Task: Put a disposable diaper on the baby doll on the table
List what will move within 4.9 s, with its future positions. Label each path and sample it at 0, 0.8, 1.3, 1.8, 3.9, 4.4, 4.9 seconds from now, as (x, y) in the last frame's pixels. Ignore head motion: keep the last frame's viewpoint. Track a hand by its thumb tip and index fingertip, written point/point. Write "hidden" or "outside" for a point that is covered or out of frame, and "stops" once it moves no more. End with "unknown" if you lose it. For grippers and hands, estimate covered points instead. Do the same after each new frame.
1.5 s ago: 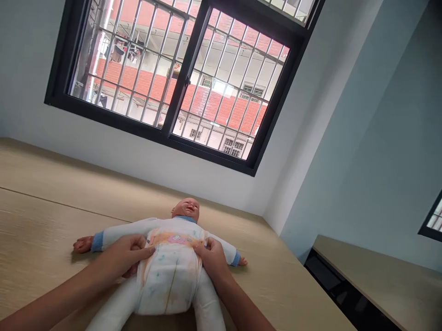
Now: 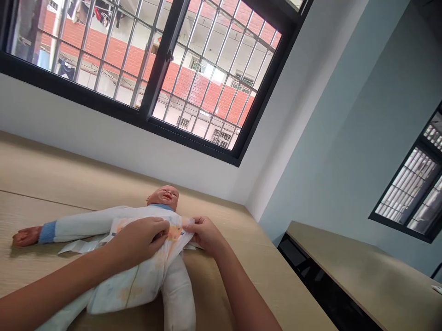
left hand: (164, 233)/(159, 240) (171, 250)/(175, 250) (173, 265)/(185, 255) unknown
right hand: (182, 228)/(182, 227) (185, 218)/(190, 219) (179, 226)/(184, 226) (178, 228)/(182, 229) unknown

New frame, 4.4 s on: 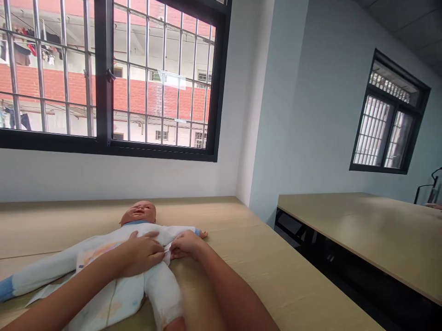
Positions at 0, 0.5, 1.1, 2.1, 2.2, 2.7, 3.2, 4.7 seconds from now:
white patterned disposable diaper: (114, 287) (114, 286) (113, 292) (107, 294) (105, 295) (99, 297) (106, 282) (99, 290)
left hand: (163, 252)/(154, 268) (156, 254)/(150, 266) (152, 272)/(145, 284) (148, 267)/(142, 285) (148, 269)/(141, 286) (147, 276)/(137, 293) unknown
right hand: (172, 249)/(171, 250) (176, 249)/(177, 248) (159, 244)/(165, 241) (159, 245)/(162, 245) (157, 245)/(159, 246) (151, 246)/(157, 246) (149, 250)/(149, 245) (148, 246)/(155, 240)

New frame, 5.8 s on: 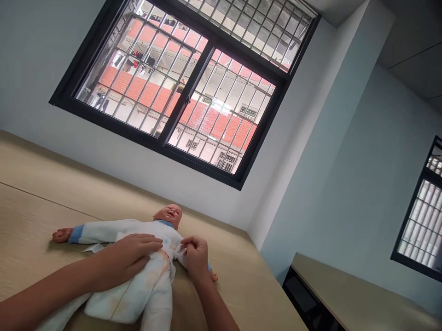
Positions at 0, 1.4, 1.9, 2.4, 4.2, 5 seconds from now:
white patterned disposable diaper: (137, 280) (130, 283) (132, 274) (132, 275) (149, 287) (154, 285)
right hand: (186, 245)/(180, 244) (167, 264)/(171, 270) (171, 247)/(171, 269) (157, 246)/(155, 252) (139, 243)/(147, 235) (151, 237)/(156, 239)

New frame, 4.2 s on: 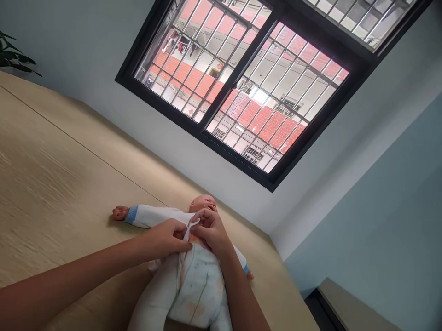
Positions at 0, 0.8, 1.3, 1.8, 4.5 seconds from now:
white patterned disposable diaper: (197, 278) (195, 271) (193, 268) (195, 268) (188, 275)
right hand: (189, 229)/(194, 222) (193, 223)/(197, 226) (190, 224)/(195, 229) (187, 225)/(196, 231) (170, 247)/(165, 249)

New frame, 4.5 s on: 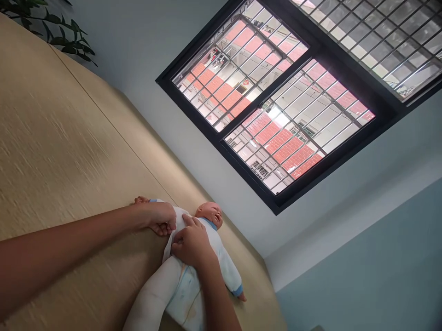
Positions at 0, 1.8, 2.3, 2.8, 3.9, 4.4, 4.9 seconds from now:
white patterned disposable diaper: (188, 278) (191, 282) (192, 282) (195, 284) (196, 284) (198, 285) (197, 281)
left hand: (175, 229)/(172, 226) (188, 229)/(187, 230) (196, 238)/(190, 240) unknown
right hand: (175, 245)/(170, 246) (182, 244)/(186, 245) (181, 249)/(182, 236) (189, 246)/(192, 227) (201, 246)/(205, 239) (210, 240)/(212, 239) (218, 256)/(221, 261)

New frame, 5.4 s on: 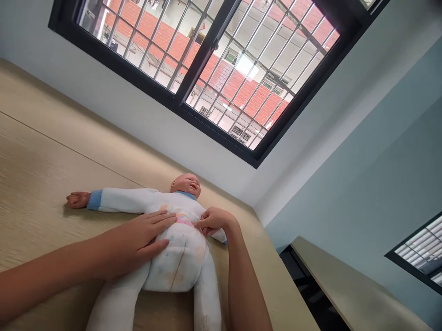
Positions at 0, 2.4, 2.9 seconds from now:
left hand: (169, 237)/(181, 217) (164, 201)/(164, 210) unknown
right hand: (190, 228)/(202, 228) (232, 238)/(213, 237) (221, 243)/(208, 241)

